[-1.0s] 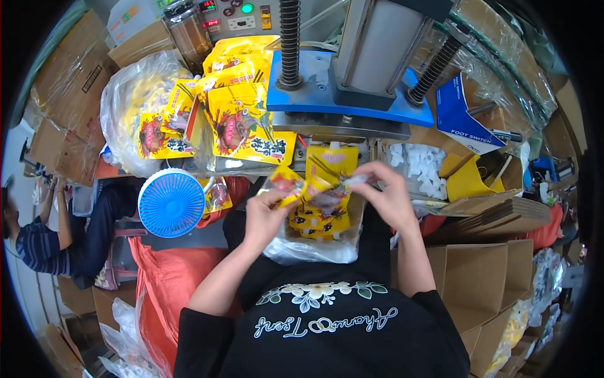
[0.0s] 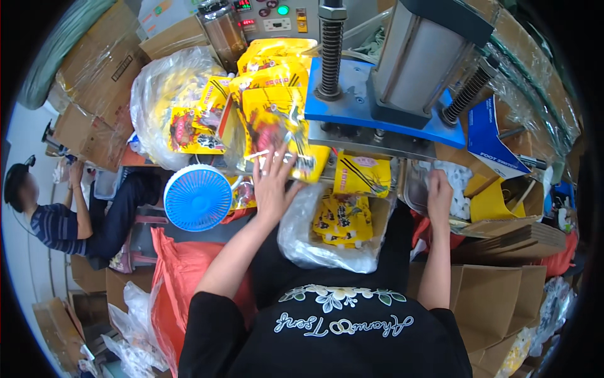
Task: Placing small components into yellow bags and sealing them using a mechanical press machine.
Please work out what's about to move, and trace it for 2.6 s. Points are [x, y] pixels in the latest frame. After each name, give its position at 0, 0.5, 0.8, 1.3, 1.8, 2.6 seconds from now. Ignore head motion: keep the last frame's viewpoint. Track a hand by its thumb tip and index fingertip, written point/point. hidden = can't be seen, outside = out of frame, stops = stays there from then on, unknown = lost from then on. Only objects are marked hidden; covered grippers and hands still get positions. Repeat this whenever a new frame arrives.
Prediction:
yellow printed pouch: [281, 144] [338, 206] [353, 203] [353, 191] [353, 191] hidden
yellow printed pouch: hidden [278, 121] [278, 121] [278, 121] [277, 167] [353, 213]
small white plastic spout: hidden [369, 199] [363, 173] hidden hidden hidden
left hand: [300, 182]/[294, 157] [326, 215]/[324, 212] [343, 205]/[340, 209] [340, 167]/[338, 162] [285, 176]/[284, 168] [339, 221]/[338, 219]
right hand: [432, 174]/[431, 174] [372, 203]/[371, 192] [377, 188]/[381, 168] [433, 200]/[438, 191] [426, 196]/[427, 189] [365, 206]/[367, 197]

